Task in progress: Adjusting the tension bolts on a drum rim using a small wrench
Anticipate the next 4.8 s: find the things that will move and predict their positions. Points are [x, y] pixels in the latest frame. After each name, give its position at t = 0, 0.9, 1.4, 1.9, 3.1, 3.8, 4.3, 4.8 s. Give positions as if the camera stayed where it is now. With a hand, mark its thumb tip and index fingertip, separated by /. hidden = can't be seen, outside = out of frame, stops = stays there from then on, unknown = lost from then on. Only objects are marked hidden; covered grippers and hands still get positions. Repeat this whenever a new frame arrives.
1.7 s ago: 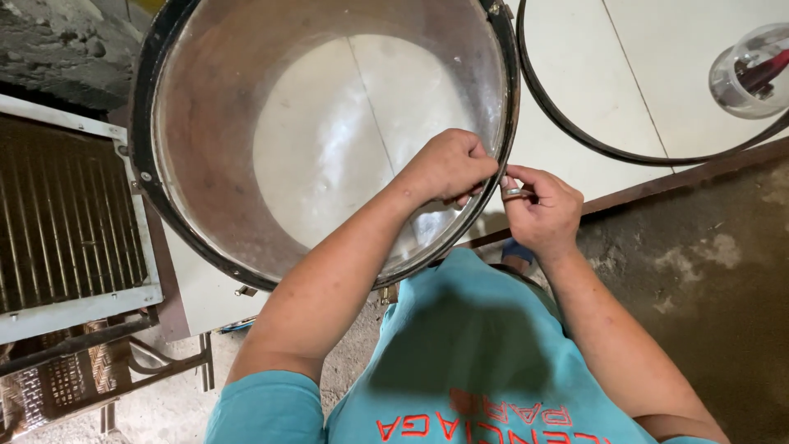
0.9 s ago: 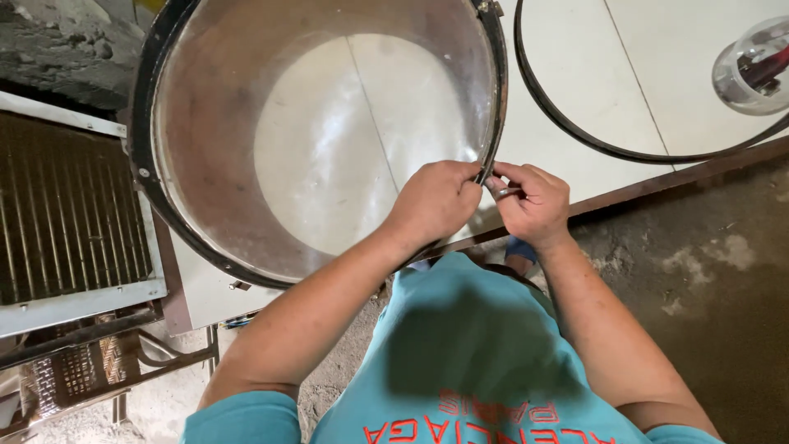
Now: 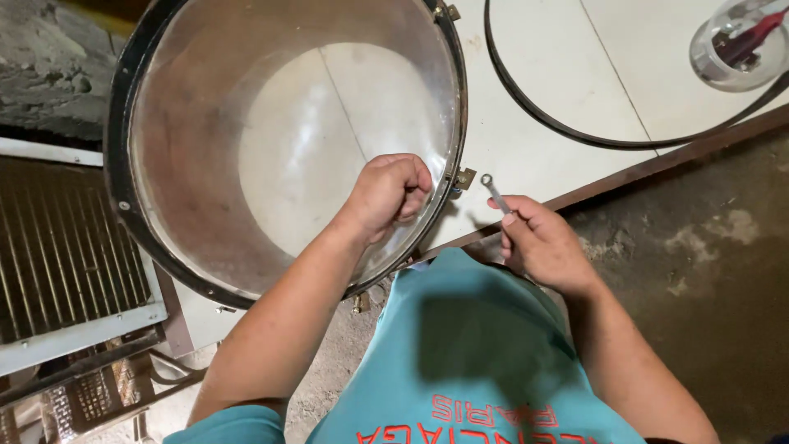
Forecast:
small silver wrench: [498, 197] [484, 190] [479, 152] [476, 200] [464, 204] [461, 194] [461, 168] [478, 191]
left hand: [421, 176]/[433, 182] [446, 208]/[449, 168] [443, 216]/[448, 170] [449, 209]/[452, 168] [440, 219]/[442, 171] [432, 226]/[444, 169] stops
right hand: [511, 218]/[492, 205] [500, 219]/[491, 186] [487, 142]/[484, 144] [467, 183]/[473, 178] [460, 227]/[465, 188] [473, 217]/[463, 213] [477, 161]/[462, 177] [501, 204]/[488, 182]

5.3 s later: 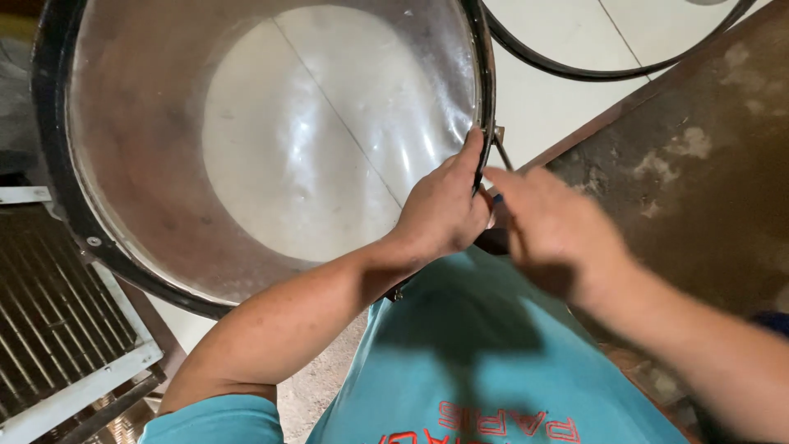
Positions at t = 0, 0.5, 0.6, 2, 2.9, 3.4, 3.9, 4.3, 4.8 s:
small silver wrench: [504, 157] [491, 164] [489, 168] [516, 94] [524, 118] [510, 148] [513, 150] [510, 146] [497, 129]
right hand: [514, 218]/[488, 175] [478, 201]/[470, 184] [474, 198]/[467, 185] [495, 126]/[499, 139] [538, 153]/[519, 135] [529, 182]/[524, 176] [543, 175]/[538, 175] [539, 170]/[541, 172] [530, 147]/[538, 156]

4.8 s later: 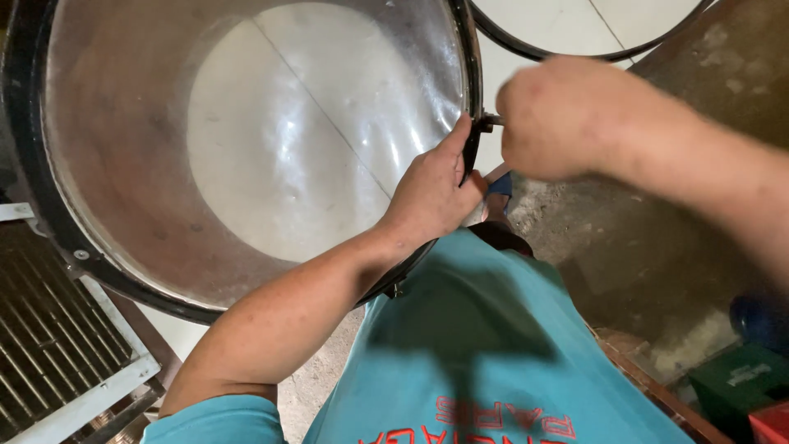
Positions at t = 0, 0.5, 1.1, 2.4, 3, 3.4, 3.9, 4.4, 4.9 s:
small silver wrench: [496, 120] [492, 139] [488, 157] [501, 132] [486, 161] [543, 130] [494, 111] [503, 117] [515, 76]
right hand: [530, 136]/[539, 145] [511, 169]/[485, 157] [489, 183]/[494, 157] [532, 144]/[536, 162] [489, 187]/[493, 151] [521, 156]/[524, 135] [479, 136]/[484, 108] [480, 131]/[485, 113] [507, 109]/[505, 103]

